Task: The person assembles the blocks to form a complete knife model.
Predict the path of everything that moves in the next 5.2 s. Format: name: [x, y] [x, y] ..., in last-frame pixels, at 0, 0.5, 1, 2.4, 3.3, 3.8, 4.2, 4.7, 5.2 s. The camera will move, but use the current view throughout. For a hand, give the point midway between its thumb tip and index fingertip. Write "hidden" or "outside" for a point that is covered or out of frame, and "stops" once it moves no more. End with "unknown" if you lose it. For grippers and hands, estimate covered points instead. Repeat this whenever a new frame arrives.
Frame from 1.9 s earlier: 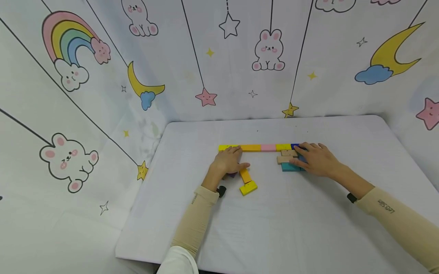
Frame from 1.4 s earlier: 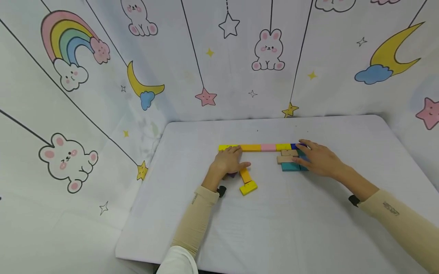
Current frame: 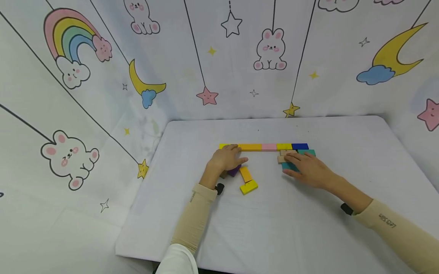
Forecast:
natural wood block with dark specks: [288, 153] [285, 153] [281, 154] [270, 154] [263, 154] [259, 154] stops
right hand: [287, 165] [283, 166] [279, 167] [267, 168] unknown

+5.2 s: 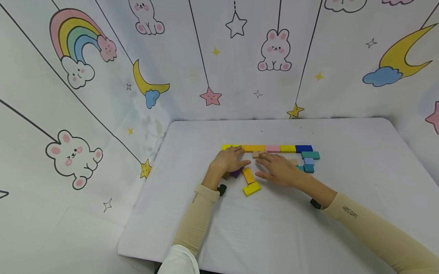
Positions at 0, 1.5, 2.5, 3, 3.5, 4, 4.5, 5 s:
green-teal rectangular block: [311, 155] [310, 154] [309, 156] [307, 156] [304, 157] [298, 157] [292, 157] [287, 157]
plain natural wood block: [290, 161] [290, 161] [290, 161] [290, 161] [290, 161] [284, 163] [278, 164] [274, 165]
right hand: [257, 169] [295, 166] [303, 168] [302, 168] [299, 168] [293, 168] [287, 168] [283, 168]

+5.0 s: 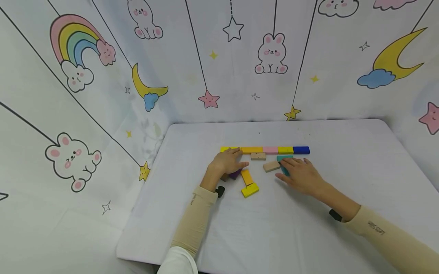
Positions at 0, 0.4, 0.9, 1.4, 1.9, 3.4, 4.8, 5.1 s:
green-teal rectangular block: [285, 158] [282, 158] [278, 157] [275, 156] stops
right hand: [280, 169] [278, 169] [274, 168] [271, 167] [269, 167] [268, 176] [277, 178] [280, 177]

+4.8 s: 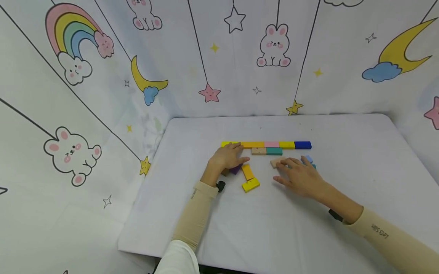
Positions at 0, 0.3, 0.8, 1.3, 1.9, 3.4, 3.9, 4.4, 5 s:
plain natural wood block: [278, 162] [281, 161] [287, 159] [290, 158] [291, 157] [291, 151] stops
right hand: [278, 173] [281, 172] [286, 169] [288, 169] [290, 168] [287, 163] [287, 163] [293, 163] [306, 168]

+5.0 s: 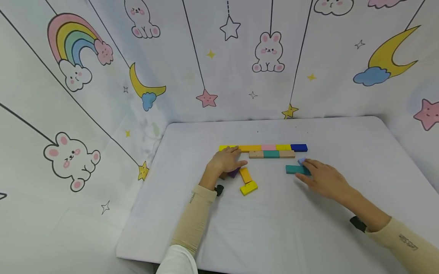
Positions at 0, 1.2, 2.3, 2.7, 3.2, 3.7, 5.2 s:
small light blue block: [303, 161] [300, 156] stops
blue-teal rectangular block: [294, 169] [294, 169] [294, 169] [294, 169] [294, 169] [293, 169] [270, 167]
right hand: [302, 170] [301, 166] [297, 164] [297, 164] [294, 171] [291, 177] [269, 179]

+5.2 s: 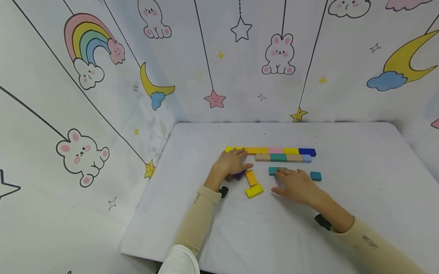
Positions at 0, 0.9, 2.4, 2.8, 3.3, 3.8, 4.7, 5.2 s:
blue-teal rectangular block: [277, 171] [269, 167] [263, 164] stops
right hand: [275, 183] [268, 179] [262, 175] [261, 175] [260, 173] [252, 188] [255, 192] [257, 193]

